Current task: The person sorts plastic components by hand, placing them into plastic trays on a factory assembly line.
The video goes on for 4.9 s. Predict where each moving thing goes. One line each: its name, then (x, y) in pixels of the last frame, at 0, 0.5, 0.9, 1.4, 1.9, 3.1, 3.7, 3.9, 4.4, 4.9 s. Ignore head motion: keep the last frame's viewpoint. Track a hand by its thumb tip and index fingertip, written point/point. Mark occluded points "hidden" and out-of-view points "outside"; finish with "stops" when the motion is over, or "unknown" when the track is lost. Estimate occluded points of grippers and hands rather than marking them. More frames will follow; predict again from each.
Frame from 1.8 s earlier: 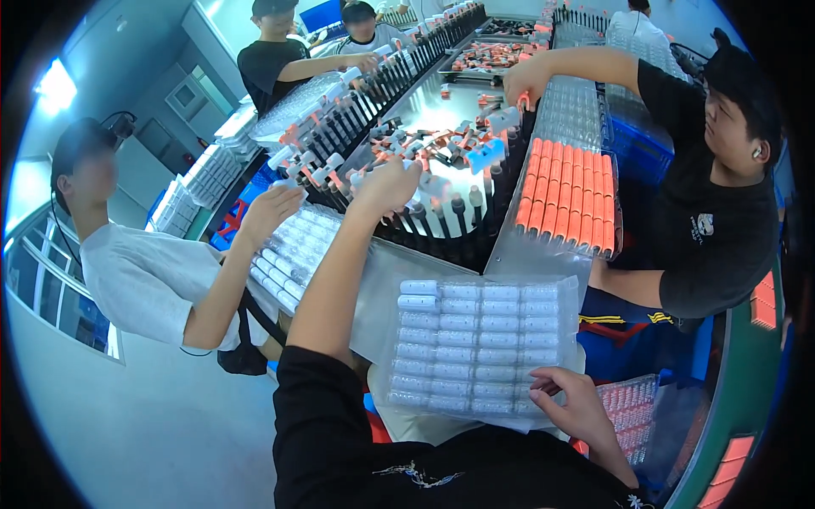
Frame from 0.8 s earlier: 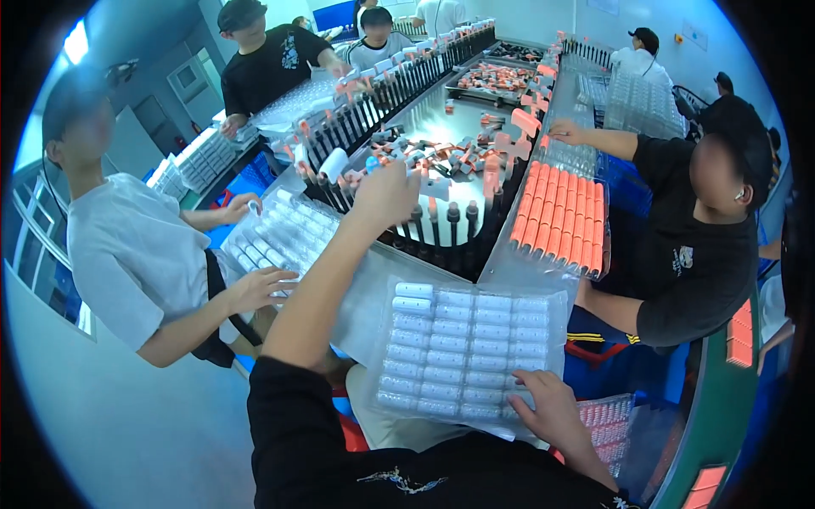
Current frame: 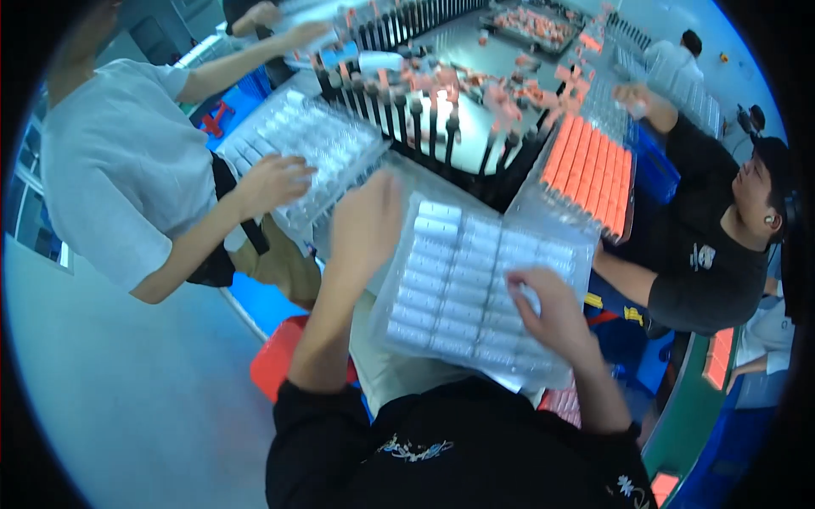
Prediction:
clear plastic blister tray: (479, 290) (479, 290) (479, 290) (479, 290) (479, 290) (479, 290) (471, 294) (497, 288) (576, 403) (574, 443)
thin white liner sheet: (479, 290) (479, 290) (479, 290) (479, 290) (479, 290) (479, 290) (471, 294) (495, 295) (581, 389) (582, 413)
pair of white plastic shells: (438, 220) (424, 228) (507, 131) (493, 111) hidden hidden hidden hidden hidden hidden
left hand: (395, 189)/(392, 188) (348, 366)/(352, 373) (372, 330)/(341, 320) (381, 322)/(349, 310) (371, 322)/(340, 312) (346, 337)/(328, 331) (324, 298)/(326, 281) (322, 283)/(315, 264) (488, 359)/(487, 341) (542, 406)/(543, 392)
right hand: (511, 297)/(510, 278) (433, 235)/(430, 222) (499, 148)/(507, 102) (516, 135)/(538, 129) (480, 97)/(486, 88) (452, 234)/(454, 210) (546, 325)/(543, 326) (604, 343)/(593, 329) (610, 425)/(613, 411) (605, 443)/(611, 433)

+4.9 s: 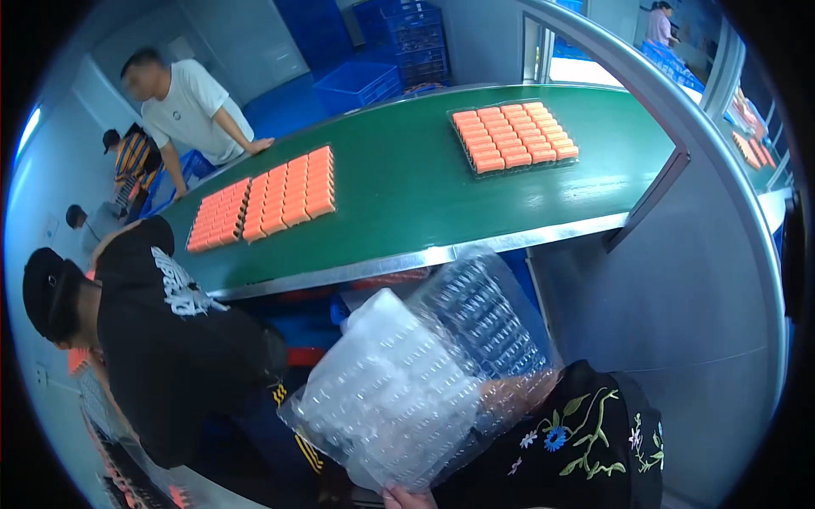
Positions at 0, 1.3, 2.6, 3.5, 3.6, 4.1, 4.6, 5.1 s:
clear plastic blister tray: (427, 375) (391, 451) (387, 361) hidden hidden hidden hidden hidden
thin white liner sheet: (392, 388) (356, 302) hidden hidden hidden hidden hidden hidden
left hand: (408, 484)/(398, 479) outside outside/(398, 508) outside outside outside outside unknown
right hand: (404, 321)/(389, 325) (385, 295)/(378, 292) (427, 312)/(423, 311) outside outside outside outside outside

